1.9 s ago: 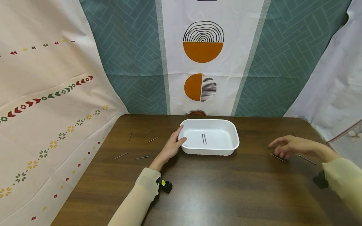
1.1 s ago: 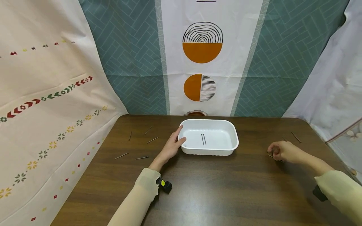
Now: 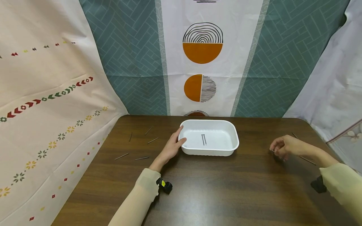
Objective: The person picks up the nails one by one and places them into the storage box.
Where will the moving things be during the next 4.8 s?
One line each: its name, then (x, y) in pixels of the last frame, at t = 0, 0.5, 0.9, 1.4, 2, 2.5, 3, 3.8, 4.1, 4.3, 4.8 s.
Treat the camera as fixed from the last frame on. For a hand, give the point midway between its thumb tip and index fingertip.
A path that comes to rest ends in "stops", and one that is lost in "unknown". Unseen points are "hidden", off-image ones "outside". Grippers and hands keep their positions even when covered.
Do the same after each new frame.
metal nail: (274, 153) (267, 144) (261, 137) (247, 132) (237, 130) (228, 128) (219, 129) (212, 137) (210, 139) (210, 139) (207, 139)
right hand: (273, 152) (266, 145) (259, 137) (242, 130) (234, 126) (225, 126) (216, 127) (209, 131) (208, 133) (208, 133) (205, 135)

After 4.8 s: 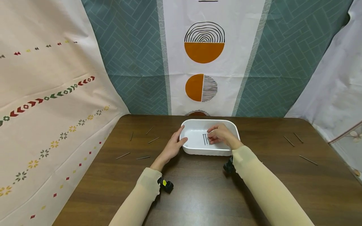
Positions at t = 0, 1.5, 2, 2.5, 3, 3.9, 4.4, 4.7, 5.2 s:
right hand: (206, 135) (205, 135) (206, 132) (210, 131) (219, 125) (239, 121) (249, 124) (256, 124) (273, 128)

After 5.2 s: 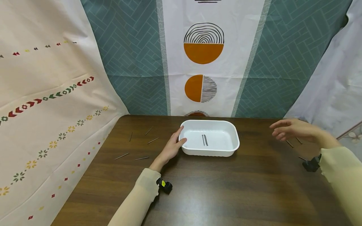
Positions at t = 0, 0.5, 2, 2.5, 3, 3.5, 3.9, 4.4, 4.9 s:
right hand: (272, 129) (287, 131) (302, 153) (300, 156) (303, 158) (300, 155) (295, 153) (281, 146) (263, 136)

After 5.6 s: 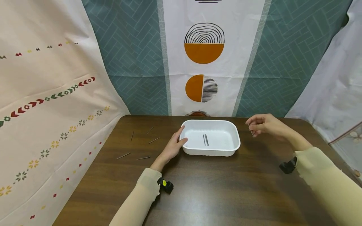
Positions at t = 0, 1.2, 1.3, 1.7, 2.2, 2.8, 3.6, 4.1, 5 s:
metal nail: (251, 129) (225, 128) (224, 128) (222, 130) (219, 132) (211, 139) (209, 140) stops
right hand: (247, 127) (222, 123) (221, 124) (219, 126) (216, 127) (208, 133) (206, 136) (206, 135) (207, 133)

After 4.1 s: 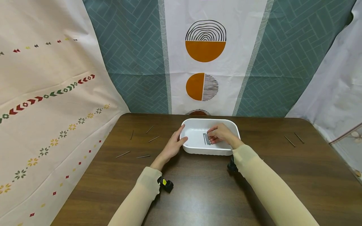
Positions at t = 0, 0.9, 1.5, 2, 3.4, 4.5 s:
right hand: (206, 134) (207, 132) (215, 124) (231, 119) (267, 127) (289, 127)

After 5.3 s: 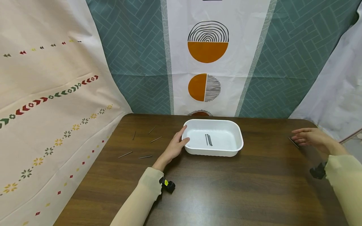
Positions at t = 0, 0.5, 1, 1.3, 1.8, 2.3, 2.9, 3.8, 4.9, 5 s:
metal nail: (294, 143) (294, 143) (288, 140) (288, 140) (288, 139) (285, 135) (273, 126) (253, 124) (230, 127) (228, 127)

